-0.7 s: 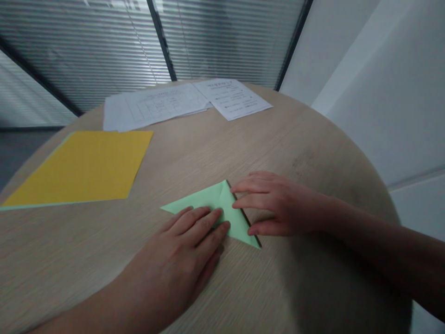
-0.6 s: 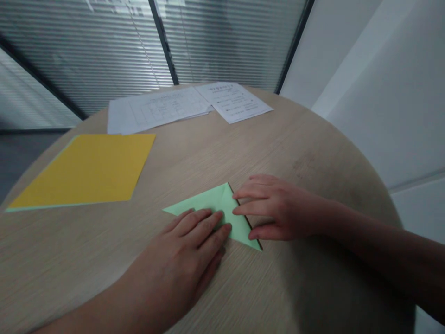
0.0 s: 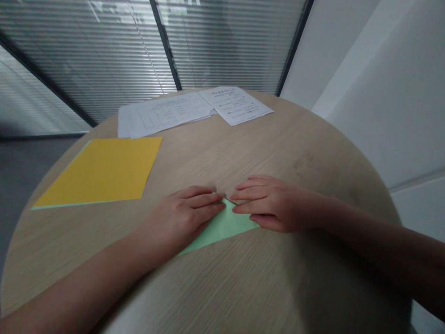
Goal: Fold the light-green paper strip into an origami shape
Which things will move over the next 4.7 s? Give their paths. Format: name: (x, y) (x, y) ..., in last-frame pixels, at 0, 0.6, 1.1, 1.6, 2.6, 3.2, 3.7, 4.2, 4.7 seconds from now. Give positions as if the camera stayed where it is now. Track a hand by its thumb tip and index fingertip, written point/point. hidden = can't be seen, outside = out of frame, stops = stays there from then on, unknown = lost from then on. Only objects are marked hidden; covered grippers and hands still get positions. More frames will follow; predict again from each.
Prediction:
left hand: (214, 214)/(225, 207) (224, 217)/(224, 211) (224, 219)/(234, 216) (228, 219)/(237, 216) (232, 221)/(239, 217) (232, 220)/(239, 216) (233, 221)/(238, 217) (219, 219)/(226, 199) (215, 218)/(225, 211)
right hand: (251, 216)/(233, 213) (257, 210)/(253, 214) (259, 210)/(248, 208) (259, 208)/(250, 209) (259, 209)/(250, 209) (262, 209)/(252, 211) (261, 205)/(250, 207) (256, 213)/(237, 207) (256, 213)/(236, 210)

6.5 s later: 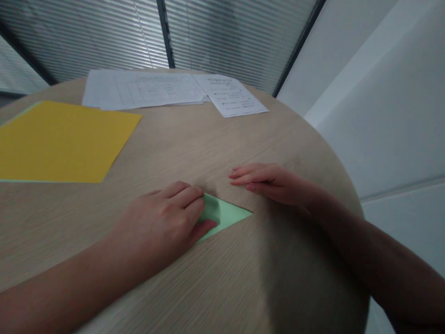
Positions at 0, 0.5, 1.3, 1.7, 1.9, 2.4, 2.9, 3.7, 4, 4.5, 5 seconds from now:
folded light-green paper triangle: (200, 220) (201, 220) (198, 221) (197, 220) (199, 220) (196, 218) (197, 213) (191, 201) (197, 204) (190, 215) (193, 221)
left hand: (213, 220)/(205, 212) (214, 219)/(204, 211) (217, 228)/(229, 221) (217, 226)/(228, 220) (213, 220)/(213, 209) (206, 217)/(186, 195) (187, 202)/(190, 190) (199, 176)/(175, 192) (202, 180)/(185, 196) (198, 186)/(187, 202) (202, 193)/(186, 211)
right hand: (244, 193)/(226, 192) (239, 214)/(220, 196) (248, 211)/(237, 209) (236, 212)/(230, 215) (239, 212)/(234, 216) (243, 213)/(246, 221) (220, 209)/(215, 187) (207, 180)/(208, 188) (211, 191)/(218, 204) (209, 199)/(208, 206) (210, 199)/(213, 210)

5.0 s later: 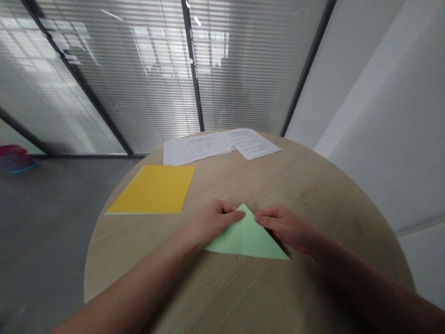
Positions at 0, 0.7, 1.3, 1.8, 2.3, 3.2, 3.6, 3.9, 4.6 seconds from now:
folded light-green paper triangle: (242, 236) (244, 230) (244, 234) (244, 233) (244, 215) (255, 243) (267, 245) (268, 245) (265, 243)
left hand: (248, 214)/(236, 228) (247, 210)/(242, 216) (247, 213)/(243, 219) (246, 212)/(244, 211) (236, 201)/(233, 198) (252, 270)/(260, 270) (270, 282)/(268, 258) (277, 292)/(277, 269) (288, 292)/(281, 274)
right hand: (251, 220)/(253, 230) (251, 212)/(248, 222) (250, 216)/(251, 224) (249, 215)/(246, 221) (270, 188)/(264, 186) (262, 230)/(242, 229) (269, 235)/(268, 238) (271, 242)/(270, 248) (279, 240)/(266, 239)

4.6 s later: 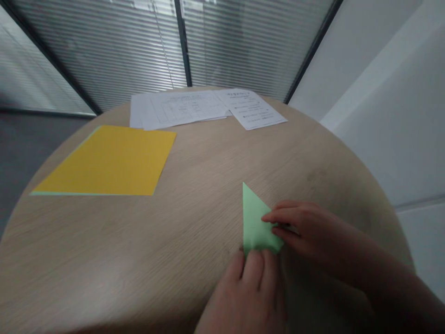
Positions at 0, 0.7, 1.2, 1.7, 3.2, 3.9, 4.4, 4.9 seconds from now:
left hand: (284, 292)/(275, 268) (282, 301)/(274, 267) (287, 304)/(273, 271) (287, 309)/(272, 275) (284, 300)/(274, 277) (282, 307)/(272, 277) (275, 289)/(273, 272) (267, 284)/(268, 269)
right hand: (276, 230)/(261, 228) (260, 234)/(261, 239) (258, 234)/(258, 241) (251, 230)/(257, 235) (250, 228)/(254, 233) (249, 229)/(253, 231) (264, 239)/(247, 200) (279, 226)/(263, 179)

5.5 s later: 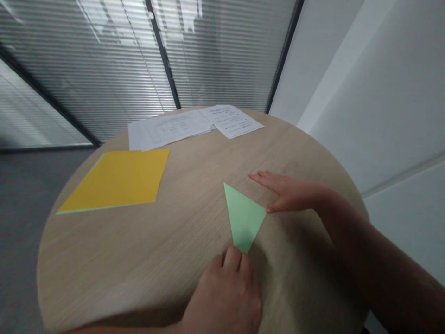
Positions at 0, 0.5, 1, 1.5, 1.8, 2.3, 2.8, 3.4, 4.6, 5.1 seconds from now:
folded light-green paper triangle: (243, 222) (243, 222) (234, 205) (229, 199) (228, 198) (228, 199) (228, 195) (224, 207) (235, 225) (249, 210)
left hand: (252, 287)/(246, 290) (237, 260)/(237, 270) (232, 230)/(238, 214) (218, 219)/(233, 205) (212, 208)/(227, 200) (230, 211)/(230, 206) (229, 211)/(234, 203) (217, 184)/(217, 192) (226, 211)/(228, 213) (217, 209)/(218, 213)
right hand: (268, 210)/(250, 177) (267, 210)/(250, 177) (259, 191)/(241, 176) (259, 197)/(236, 185) (249, 210)/(234, 194) (242, 204)/(233, 192) (236, 198)/(231, 193) (237, 193)/(239, 203) (239, 203)/(239, 206) (256, 183)/(256, 186)

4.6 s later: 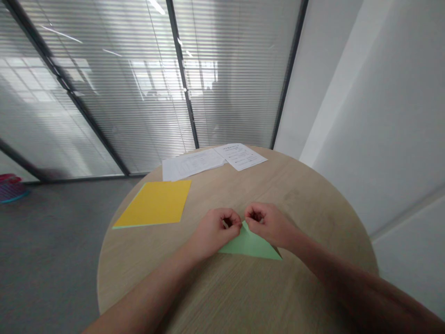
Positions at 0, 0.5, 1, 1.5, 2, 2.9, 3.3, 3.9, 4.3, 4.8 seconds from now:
folded light-green paper triangle: (245, 242) (256, 229) (264, 217) (246, 222) (243, 237) (222, 209) (230, 214) (238, 214) (239, 212) (241, 211)
left hand: (237, 229)/(239, 232) (230, 227)/(231, 231) (223, 204)/(221, 205) (238, 216)/(228, 231) (240, 217)/(240, 226) (213, 191)/(210, 197) (222, 198)/(224, 200) (244, 220)/(243, 202) (243, 232)/(242, 198) (239, 223)/(238, 196)
right hand: (248, 223)/(248, 226) (261, 207)/(261, 209) (269, 196)/(270, 199) (250, 211)/(250, 212) (250, 225)/(251, 225) (265, 200)/(264, 202) (239, 220)/(237, 205) (242, 214)/(239, 193) (240, 219)/(238, 195) (244, 217)/(240, 194)

